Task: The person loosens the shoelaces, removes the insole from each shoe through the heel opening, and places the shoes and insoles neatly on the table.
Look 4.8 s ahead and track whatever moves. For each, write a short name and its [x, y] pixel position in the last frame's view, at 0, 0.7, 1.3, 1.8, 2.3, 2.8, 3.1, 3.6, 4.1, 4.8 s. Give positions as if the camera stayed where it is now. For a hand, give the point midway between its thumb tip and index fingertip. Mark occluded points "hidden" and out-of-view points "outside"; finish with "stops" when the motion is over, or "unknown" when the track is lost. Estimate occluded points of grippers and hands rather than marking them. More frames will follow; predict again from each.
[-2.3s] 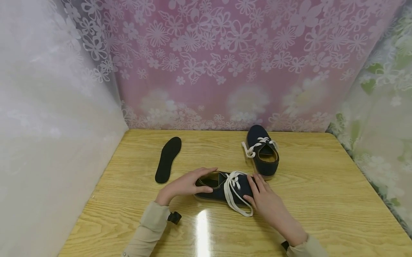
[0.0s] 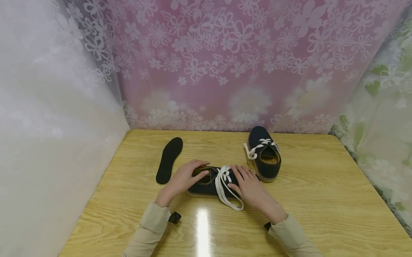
left hand: [214, 168] [221, 174] [220, 170] [218, 171] [222, 172] [218, 165] [216, 166] [222, 173] [220, 169] [211, 160]

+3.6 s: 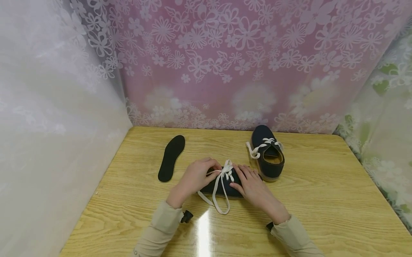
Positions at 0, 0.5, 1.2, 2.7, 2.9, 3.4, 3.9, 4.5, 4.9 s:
left hand: [225, 172] [223, 168] [214, 159] [219, 166] [224, 170] [223, 170] [219, 165] [225, 171] [223, 165]

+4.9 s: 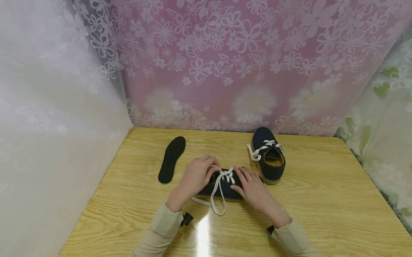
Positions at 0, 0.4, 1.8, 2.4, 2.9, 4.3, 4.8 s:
left hand: [224, 167] [222, 166] [224, 172] [222, 161] [225, 151] [202, 171] [213, 167]

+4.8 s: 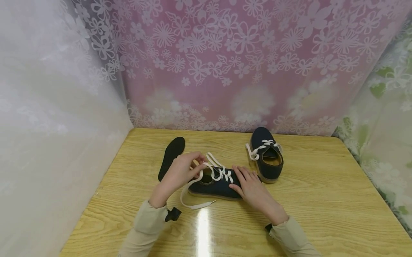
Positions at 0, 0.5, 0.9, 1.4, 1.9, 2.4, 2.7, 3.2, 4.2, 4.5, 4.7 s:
left hand: [211, 166] [232, 173] [226, 173] [227, 173] [230, 176] [227, 174] [232, 177] [233, 178] [225, 172] [227, 178] [228, 177]

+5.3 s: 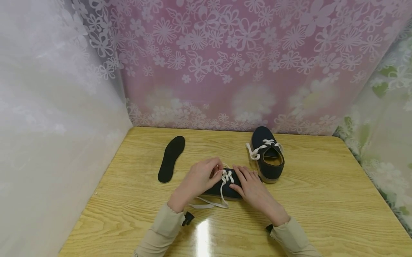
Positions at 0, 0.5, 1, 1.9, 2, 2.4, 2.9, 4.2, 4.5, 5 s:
left hand: [226, 171] [223, 172] [222, 169] [220, 163] [221, 167] [223, 174] [219, 166] [223, 173] [226, 165] [234, 169]

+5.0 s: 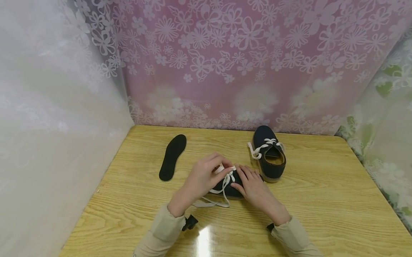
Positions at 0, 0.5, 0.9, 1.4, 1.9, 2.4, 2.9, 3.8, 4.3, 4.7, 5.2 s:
left hand: [236, 168] [240, 179] [230, 172] [228, 164] [227, 159] [231, 148] [225, 159] [229, 159] [227, 163] [217, 181] [225, 151]

